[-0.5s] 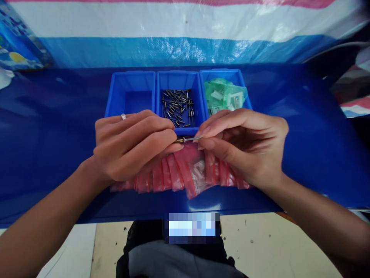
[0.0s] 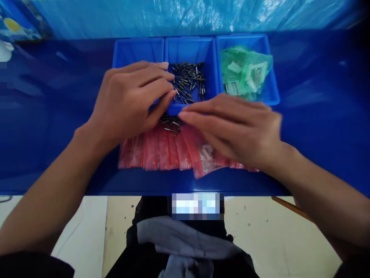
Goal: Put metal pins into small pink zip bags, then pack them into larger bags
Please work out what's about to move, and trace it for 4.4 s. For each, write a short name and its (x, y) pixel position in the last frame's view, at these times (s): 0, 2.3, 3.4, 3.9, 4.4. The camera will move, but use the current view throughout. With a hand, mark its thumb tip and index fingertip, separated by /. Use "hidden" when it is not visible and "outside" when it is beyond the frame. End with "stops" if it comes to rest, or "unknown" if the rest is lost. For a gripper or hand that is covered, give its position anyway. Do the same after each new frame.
left hand: (168, 98)/(171, 92) (194, 111)/(185, 101) (182, 114)/(177, 102) (187, 116)/(181, 101) (166, 96)/(170, 83)
right hand: (197, 128)/(181, 116) (201, 117)/(211, 105) (208, 115)/(213, 102) (207, 117)/(217, 94) (214, 102)/(213, 65)

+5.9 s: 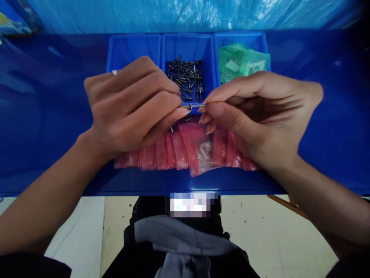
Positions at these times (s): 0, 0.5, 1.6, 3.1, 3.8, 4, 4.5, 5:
metal rivet pin: hidden hidden hidden hidden hidden hidden (216, 103) (206, 103)
left hand: (180, 113)/(175, 106) (178, 111)/(180, 102) (181, 118)/(180, 105) (169, 99)/(170, 90) (166, 115)/(176, 59) (155, 126)/(174, 98) (155, 140)/(173, 105) (190, 119)/(186, 97)
right hand: (204, 109)/(214, 95) (206, 109)/(219, 94) (208, 115)/(219, 97) (197, 120)/(187, 122) (193, 133)/(185, 107) (194, 135)/(178, 119) (203, 115)/(205, 110) (201, 122)/(204, 95)

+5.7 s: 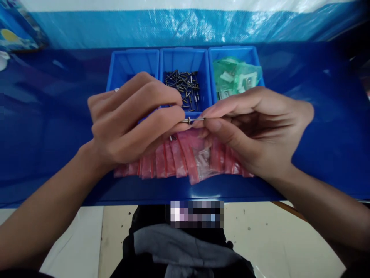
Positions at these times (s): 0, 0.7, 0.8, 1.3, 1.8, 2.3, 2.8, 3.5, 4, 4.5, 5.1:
metal rivet pin: (191, 120) (191, 115) (193, 102) hidden hidden hidden hidden hidden hidden hidden hidden
left hand: (182, 128)/(178, 118) (169, 119)/(175, 100) (166, 107)/(174, 90) (166, 123)/(172, 102) (169, 123)/(173, 105) (164, 117)/(170, 107) (173, 120)/(190, 91) (175, 125)/(181, 113) (179, 140)/(180, 111) (175, 131)/(176, 117) (164, 117)/(167, 97)
right hand: (202, 129)/(208, 112) (196, 130)/(196, 100) (187, 135)/(180, 93) (209, 126)/(198, 114) (200, 139)/(190, 131) (185, 144)/(183, 144) (202, 127)/(185, 119) (204, 122)/(199, 112) (202, 125)/(201, 113) (206, 128)/(203, 113) (190, 142)/(171, 135)

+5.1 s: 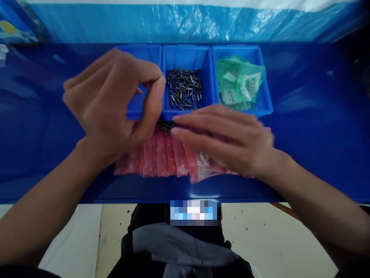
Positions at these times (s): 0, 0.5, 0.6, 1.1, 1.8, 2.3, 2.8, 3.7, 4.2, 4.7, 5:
metal rivet pin: hidden hidden hidden (200, 98) (193, 105) (191, 113) (195, 115) hidden hidden hidden hidden
left hand: (167, 115)/(170, 95) (160, 91)/(163, 94) (162, 94)/(165, 96) (174, 118)/(171, 100) (181, 124)/(185, 106) (183, 119)/(182, 115) (183, 119)/(179, 113) (165, 97)/(166, 92) (161, 88)/(169, 77) (163, 94)/(167, 87) (163, 95)/(166, 89)
right hand: (192, 142)/(173, 134) (181, 145)/(172, 142) (188, 137)/(170, 125) (217, 97)/(203, 97) (210, 102)/(203, 105) (202, 117)/(203, 111) (205, 116)/(207, 114) (206, 119)/(193, 105) (181, 133)/(177, 134) (181, 131)/(178, 140) (174, 136)/(169, 138)

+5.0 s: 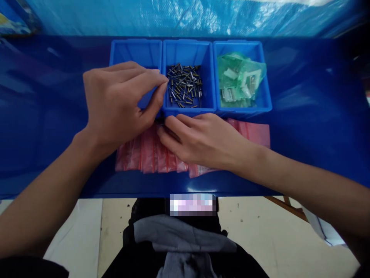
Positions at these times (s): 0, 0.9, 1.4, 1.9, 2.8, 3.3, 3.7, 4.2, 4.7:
left hand: (164, 92)/(168, 85) (186, 115)/(190, 116) (184, 117)/(182, 104) (178, 111)/(173, 104) (166, 95)/(164, 90) (167, 99)/(167, 94) (169, 101)/(169, 95) (176, 115)/(184, 97) (179, 113)/(179, 111)
right hand: (175, 132)/(170, 134) (202, 106)/(193, 109) (203, 122)/(210, 102) (203, 117)/(208, 105) (219, 92)/(207, 87) (190, 127)/(181, 128) (191, 125)/(181, 129) (200, 119)/(194, 117) (172, 136)/(177, 87)

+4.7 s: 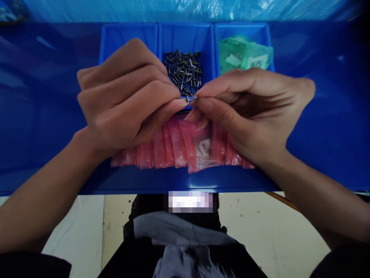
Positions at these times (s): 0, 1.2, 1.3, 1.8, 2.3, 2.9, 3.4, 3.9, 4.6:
metal rivet pin: hidden hidden hidden hidden hidden hidden (194, 91) (175, 73) (188, 90)
left hand: (175, 102)/(175, 100) (171, 107)/(175, 100) (172, 106)/(180, 90) (167, 100)/(175, 97) (165, 91)/(169, 85) (166, 90)/(172, 88) (175, 105)/(189, 96) (163, 80)/(163, 74) (175, 98)/(171, 89)
right hand: (165, 126)/(171, 71) (204, 104)/(210, 85) (205, 102)/(213, 83) (204, 105)/(208, 87) (187, 127)/(173, 124) (183, 126)/(176, 124) (202, 98)/(199, 92) (190, 79)/(184, 75) (205, 94)/(201, 86)

